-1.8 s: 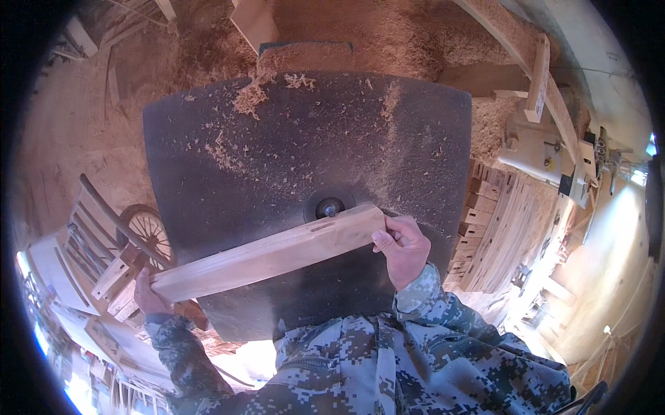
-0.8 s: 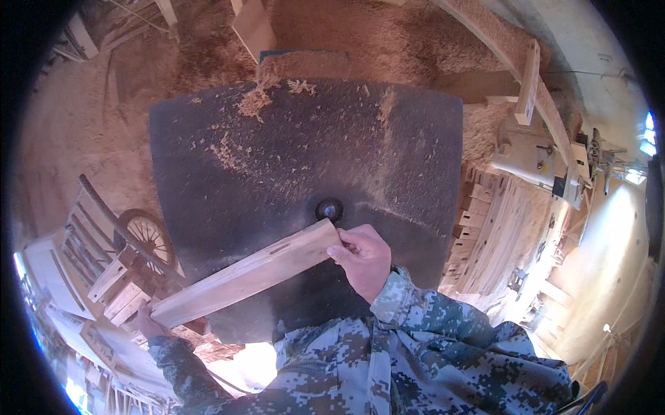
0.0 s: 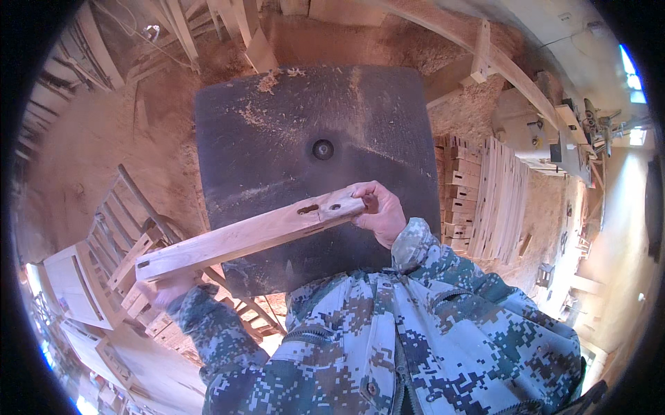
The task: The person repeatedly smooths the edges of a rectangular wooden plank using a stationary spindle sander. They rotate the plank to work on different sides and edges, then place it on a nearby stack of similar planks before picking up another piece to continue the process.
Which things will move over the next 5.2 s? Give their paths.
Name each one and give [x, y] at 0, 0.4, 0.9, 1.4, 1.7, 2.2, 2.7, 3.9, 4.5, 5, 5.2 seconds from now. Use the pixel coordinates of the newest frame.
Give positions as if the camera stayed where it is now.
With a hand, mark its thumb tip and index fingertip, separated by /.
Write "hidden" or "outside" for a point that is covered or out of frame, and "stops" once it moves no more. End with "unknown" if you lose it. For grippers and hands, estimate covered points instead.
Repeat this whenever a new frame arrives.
slotted wooden plank with dark knots: [249, 236] [260, 290] [256, 328] [277, 314] [297, 327] [342, 293] [261, 225] [488, 188] hidden hidden hidden
left hand: [138, 282]/[145, 257] [153, 287]/[149, 249] [191, 279]/[191, 245] [273, 313]/[222, 266] [296, 347]/[238, 296] [214, 312]/[194, 245] [187, 221]/[202, 209] [341, 216]/[322, 186] [281, 273]/[274, 254] [259, 295]/[266, 292] [265, 282]/[269, 280]
right hand: [352, 223]/[356, 195] [363, 246]/[367, 212] [387, 259]/[393, 224] [385, 237]/[387, 217] [370, 242]/[370, 216] [390, 243]/[388, 205] [411, 214]/[398, 197] [429, 226]/[448, 205] [457, 216]/[473, 204] [448, 218]/[454, 198] [445, 242]/[444, 221]

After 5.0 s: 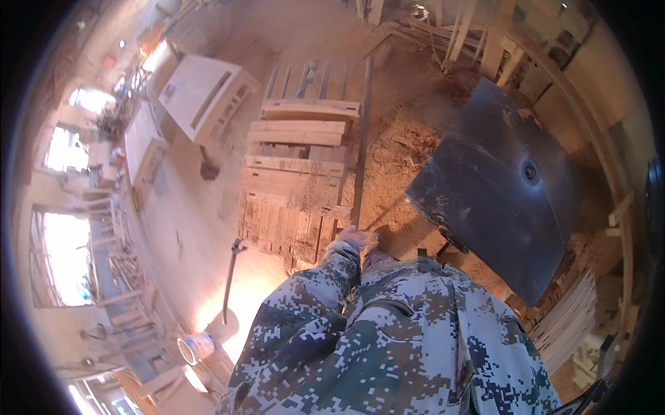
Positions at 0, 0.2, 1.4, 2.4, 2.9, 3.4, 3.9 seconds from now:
slotted pale wooden plank: [296, 204] [302, 205] [266, 215] [499, 161] [520, 211] [571, 218] [545, 217]
left hand: [357, 230]/[364, 233] [362, 232]/[366, 234] [296, 248]/[313, 236] [442, 258]/[443, 213] [376, 240]/[377, 213] [335, 260]/[333, 239] [369, 251]/[369, 229]
right hand: [524, 306]/[538, 295] [514, 315]/[525, 299] [485, 286]/[485, 272] [477, 186]/[507, 179] [496, 236]/[514, 217] [549, 228]/[563, 214] [524, 236]/[539, 219]

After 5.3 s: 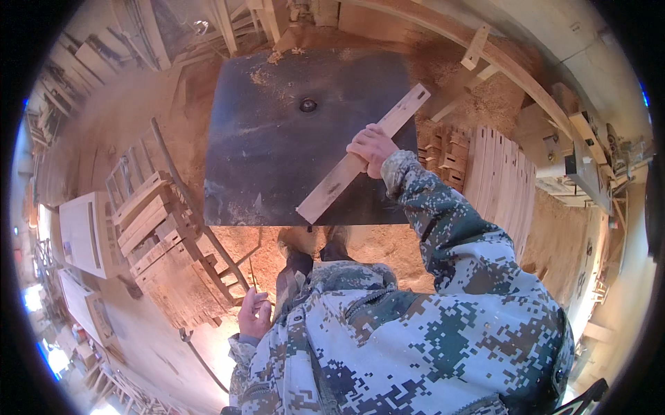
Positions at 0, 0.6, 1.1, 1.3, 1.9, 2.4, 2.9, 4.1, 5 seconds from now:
slotted pale wooden plank: [364, 154] [350, 219] [383, 177] [380, 176] [381, 180] [366, 162] [359, 167] [363, 166] [369, 163]
left hand: [265, 305]/[252, 288] [268, 286]/[256, 269] [270, 272]/[261, 254] [299, 236]/[295, 215] [363, 197]/[373, 173] [368, 138]/[360, 142] [361, 140]/[352, 143] [364, 143]/[357, 141] [369, 143]/[365, 141]
right hand: [364, 162]/[346, 146] [338, 228]/[323, 200] [369, 173]/[378, 144] [366, 184]/[372, 149] [401, 220]/[413, 193] [392, 221]/[405, 194] [384, 226]/[397, 201] [387, 220]/[398, 196] [392, 215]/[405, 190]

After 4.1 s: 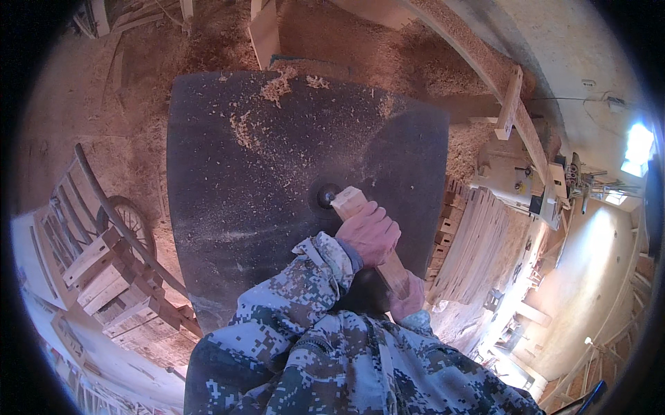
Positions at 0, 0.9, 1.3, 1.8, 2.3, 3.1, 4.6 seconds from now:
slotted pale wooden plank: [376, 244] [382, 239] [368, 254] [381, 243] [375, 245] [367, 270] [366, 275]
left hand: [393, 236]/[386, 234] [396, 233]/[392, 230] [381, 247]/[376, 245] [400, 240]/[397, 233] [395, 241]/[388, 239] [312, 237]/[298, 211] [303, 223]/[293, 201]
right hand: [391, 291]/[405, 271] [394, 286]/[411, 263] [388, 294]/[400, 270] [399, 291]/[414, 263] [394, 289]/[406, 265] [410, 313]/[420, 300] [409, 314]/[415, 301]

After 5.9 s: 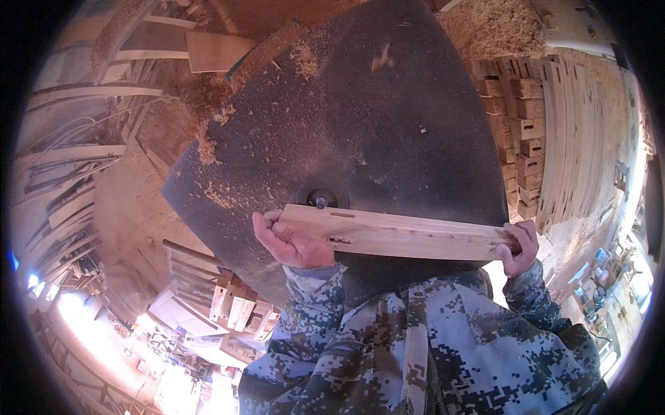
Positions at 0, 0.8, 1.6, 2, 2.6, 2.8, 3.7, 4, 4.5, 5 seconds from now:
slotted pale wooden plank: [400, 236] [400, 227] [382, 231] [380, 229] [342, 226] [324, 229] [302, 251] [298, 256] [299, 252] [164, 373]
left hand: [277, 227]/[256, 211] [271, 227]/[253, 212] [262, 212]/[242, 211] [258, 211]/[238, 210] [218, 224]/[203, 227] [201, 237]/[194, 238] [212, 290]/[208, 292] [216, 295]/[215, 298] [224, 294]/[220, 295] [143, 414]/[92, 373]
right hand: [497, 248]/[508, 227] [503, 230]/[512, 211] [490, 234]/[496, 219] [491, 231]/[498, 216] [482, 199]/[483, 177] [452, 190]/[449, 163] [369, 195]/[335, 168] [360, 197]/[322, 172] [357, 191]/[326, 164] [319, 340]/[263, 273]

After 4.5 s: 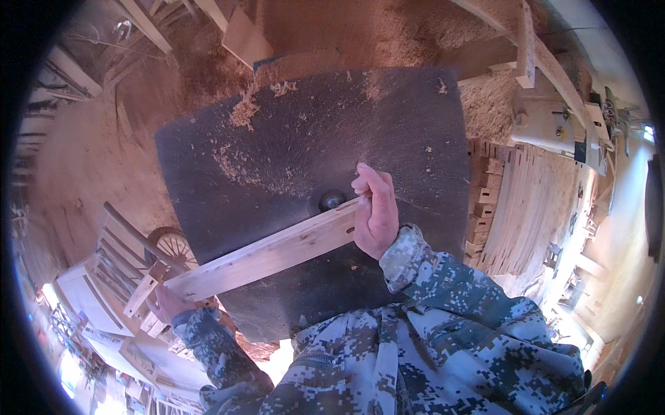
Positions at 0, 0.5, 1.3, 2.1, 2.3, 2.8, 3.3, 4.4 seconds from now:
slotted pale wooden plank: [270, 254] [194, 343] [420, 265] [389, 266] [391, 263] [381, 253] [295, 218] [382, 256]
right hand: [367, 201]/[362, 167] [392, 294]/[414, 194] [480, 278]/[478, 257] [448, 299]/[461, 286] [448, 296]/[456, 283] [437, 291]/[451, 278] [386, 254]/[391, 228] [456, 275]/[460, 269]

